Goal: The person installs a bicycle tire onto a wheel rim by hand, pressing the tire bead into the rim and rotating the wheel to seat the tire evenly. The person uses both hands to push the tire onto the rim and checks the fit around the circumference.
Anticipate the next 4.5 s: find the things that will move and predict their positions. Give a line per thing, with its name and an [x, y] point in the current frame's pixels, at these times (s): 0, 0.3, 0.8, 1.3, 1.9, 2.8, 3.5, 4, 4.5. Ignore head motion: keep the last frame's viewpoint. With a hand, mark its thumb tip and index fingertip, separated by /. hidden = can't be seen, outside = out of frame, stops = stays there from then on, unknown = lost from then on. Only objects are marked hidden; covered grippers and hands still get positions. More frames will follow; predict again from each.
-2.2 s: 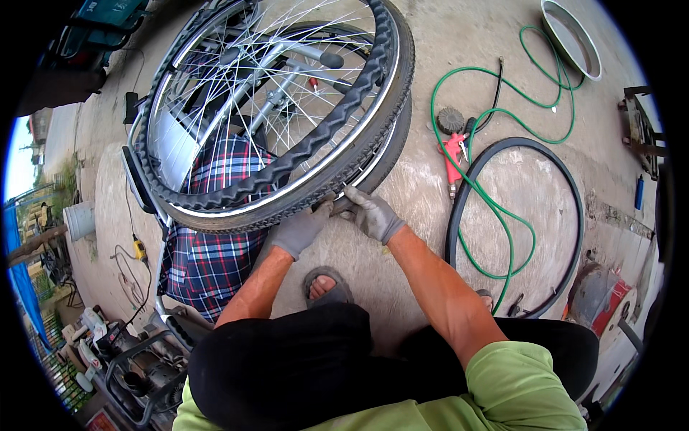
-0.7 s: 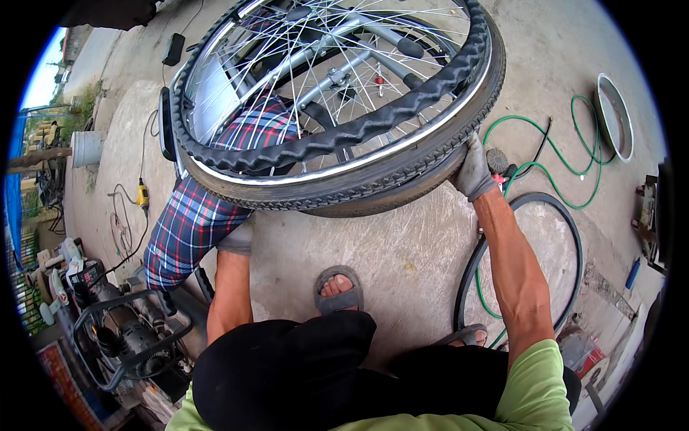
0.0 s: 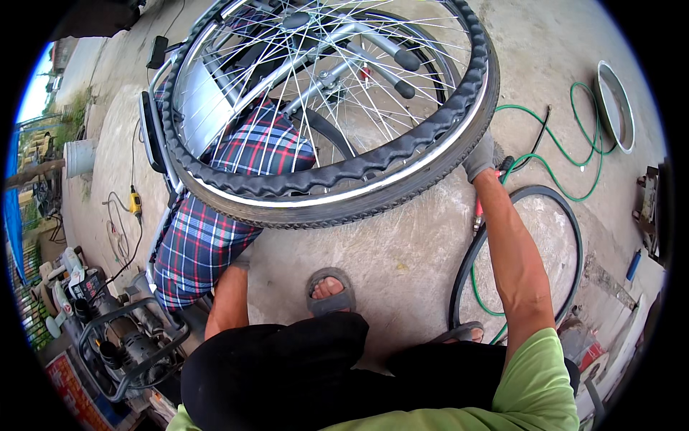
spoked wheelchair wheel with black tire: [342, 97] [341, 97] [340, 97] [341, 100] [340, 98] [338, 95] [339, 85] [326, 85] [329, 88]
left hand: [227, 213]/[230, 198] [260, 214]/[263, 200] [302, 213]/[306, 197] [326, 200]/[322, 184] [332, 217]/[332, 192] [331, 218]/[332, 179] [326, 218]/[332, 185] [330, 217]/[340, 189] [317, 217]/[323, 204]
right hand: [447, 125]/[452, 119] [376, 182]/[374, 172] [373, 188]/[365, 173] [371, 214]/[367, 180] [370, 208]/[370, 182] [372, 211]/[367, 181] [356, 220]/[351, 177] [328, 221]/[326, 182] [333, 223]/[327, 183]

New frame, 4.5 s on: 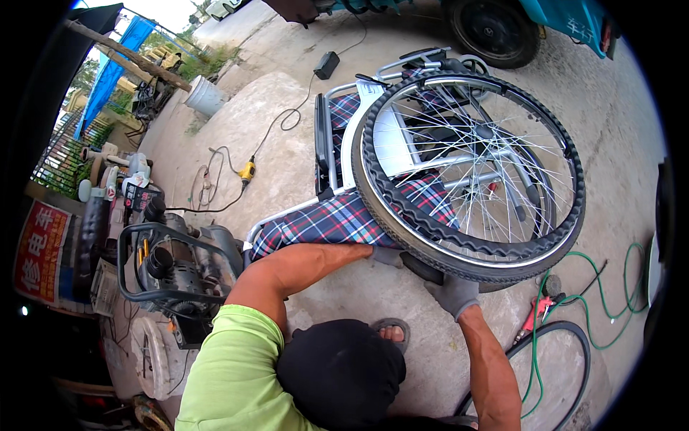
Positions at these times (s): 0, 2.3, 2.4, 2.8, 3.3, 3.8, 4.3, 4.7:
left hand: [412, 276]/[419, 269] [421, 278]/[420, 272] [421, 278]/[419, 272] [424, 280]/[429, 265] [425, 280]/[426, 269] [435, 282]/[435, 267] [438, 290]/[441, 269] [440, 288]/[443, 266]
right hand: [428, 285]/[439, 253] [525, 253]/[508, 259] [526, 252]/[508, 259] [531, 257]/[510, 265] [528, 260]/[509, 262] [526, 268]/[500, 267] [522, 271]/[504, 268] [513, 278]/[486, 273]

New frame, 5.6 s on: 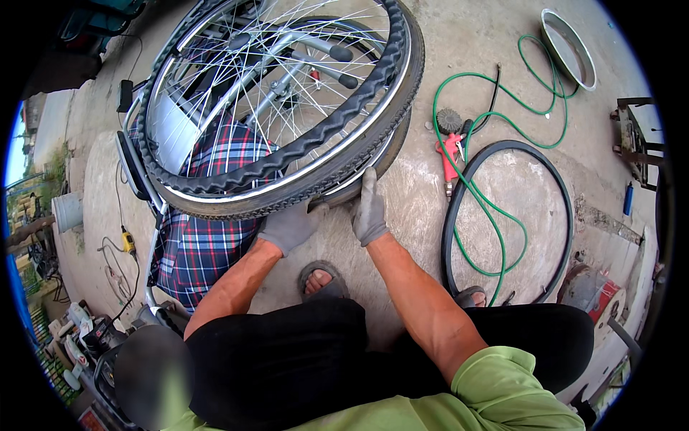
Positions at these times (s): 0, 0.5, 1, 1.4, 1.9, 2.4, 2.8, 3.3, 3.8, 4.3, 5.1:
left hand: [323, 208]/[314, 193] [317, 207]/[313, 196] [320, 198]/[313, 196] [298, 198]/[293, 185] [286, 208]/[285, 192] [303, 214]/[297, 193] [303, 211]/[300, 195] [281, 185]/[273, 170] [285, 194]/[279, 179] [281, 212]/[279, 199] [283, 217]/[277, 195]
right hand: [371, 172]/[357, 168] [369, 170]/[356, 169] [364, 166]/[349, 163] [359, 162]/[348, 157] [396, 107]/[380, 108] [400, 92]/[381, 95] [374, 134]/[380, 122] [316, 203]/[310, 174] [319, 206]/[309, 171] [318, 207]/[311, 175] [317, 204]/[310, 179]

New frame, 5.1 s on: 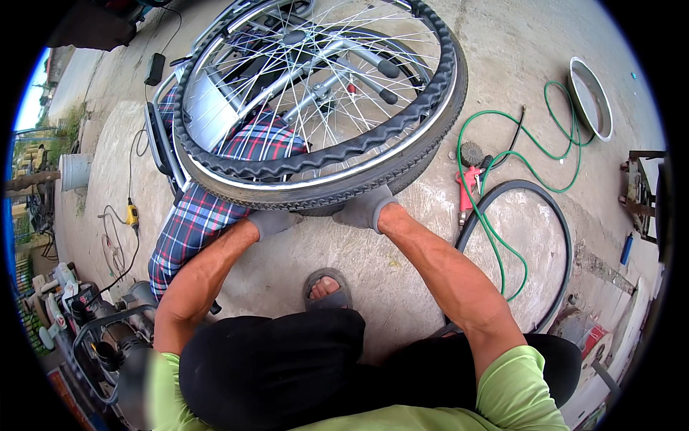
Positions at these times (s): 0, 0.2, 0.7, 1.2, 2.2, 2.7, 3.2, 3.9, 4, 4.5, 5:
spoked wheelchair wheel with black tire: [326, 108] [326, 107] [328, 107] [322, 103] [334, 99] [335, 99] [336, 96] [332, 90] [339, 91] [337, 103] [345, 104]
left hand: [300, 219]/[297, 197] [299, 215]/[298, 187] [297, 220]/[297, 208] [291, 220]/[294, 202] [322, 219]/[322, 193] [317, 205]/[318, 192] [330, 189]/[335, 182] [349, 203]/[357, 196] [353, 205]/[360, 193] [352, 191]/[359, 177] [366, 223]/[373, 212]
right hand: [339, 212]/[335, 187] [339, 211]/[334, 185] [318, 206]/[318, 190] [318, 212]/[316, 190] [385, 203]/[373, 169] [365, 208]/[359, 169] [365, 209]/[359, 174] [342, 207]/[338, 179] [347, 206]/[342, 178] [413, 151]/[414, 143] [473, 112]/[467, 115]

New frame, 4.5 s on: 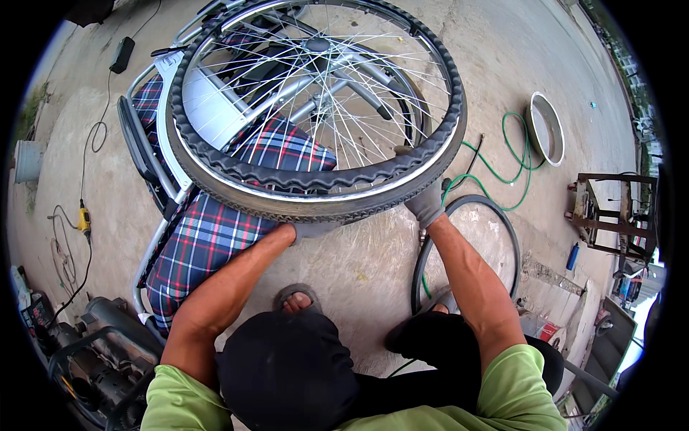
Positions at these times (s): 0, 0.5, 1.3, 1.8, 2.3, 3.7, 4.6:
spoked wheelchair wheel with black tire: [326, 121] [327, 120] [322, 122] [322, 122] [322, 125] [312, 125] [322, 120]
left hand: [328, 207]/[339, 194] [348, 239]/[351, 228] [345, 236]/[348, 226] [347, 236]/[349, 224] [346, 246]/[346, 231] [361, 232]/[348, 208] [322, 214]/[323, 201]
right hand: [395, 175]/[396, 168] [442, 141]/[436, 142] [445, 156]/[434, 159] [440, 161]/[426, 165] [441, 176]/[423, 180] [395, 178]/[377, 180] [386, 206]/[379, 181]

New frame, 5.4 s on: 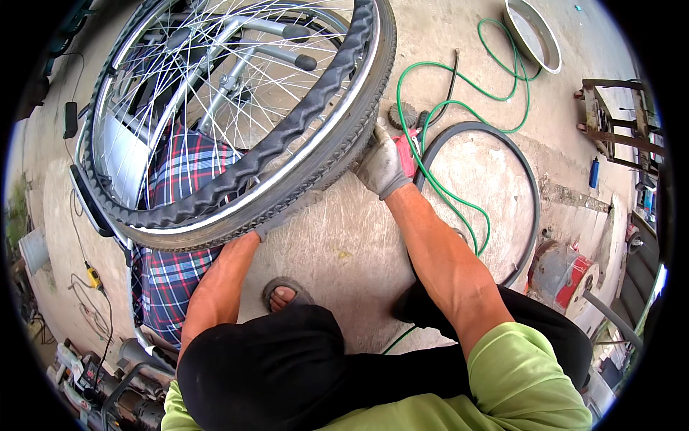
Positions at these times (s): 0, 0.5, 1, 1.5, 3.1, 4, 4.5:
left hand: [308, 194]/[306, 179] [297, 192]/[294, 176] [316, 188]/[312, 173] [325, 186]/[319, 170] [346, 168]/[327, 162] [344, 152]/[337, 146] [345, 148]/[339, 146]
right hand: [378, 122]/[354, 120] [368, 134]/[332, 134] [370, 139]/[334, 135] [370, 134]/[330, 136] [365, 130]/[325, 129] [385, 114]/[359, 124] [346, 117]/[339, 121]

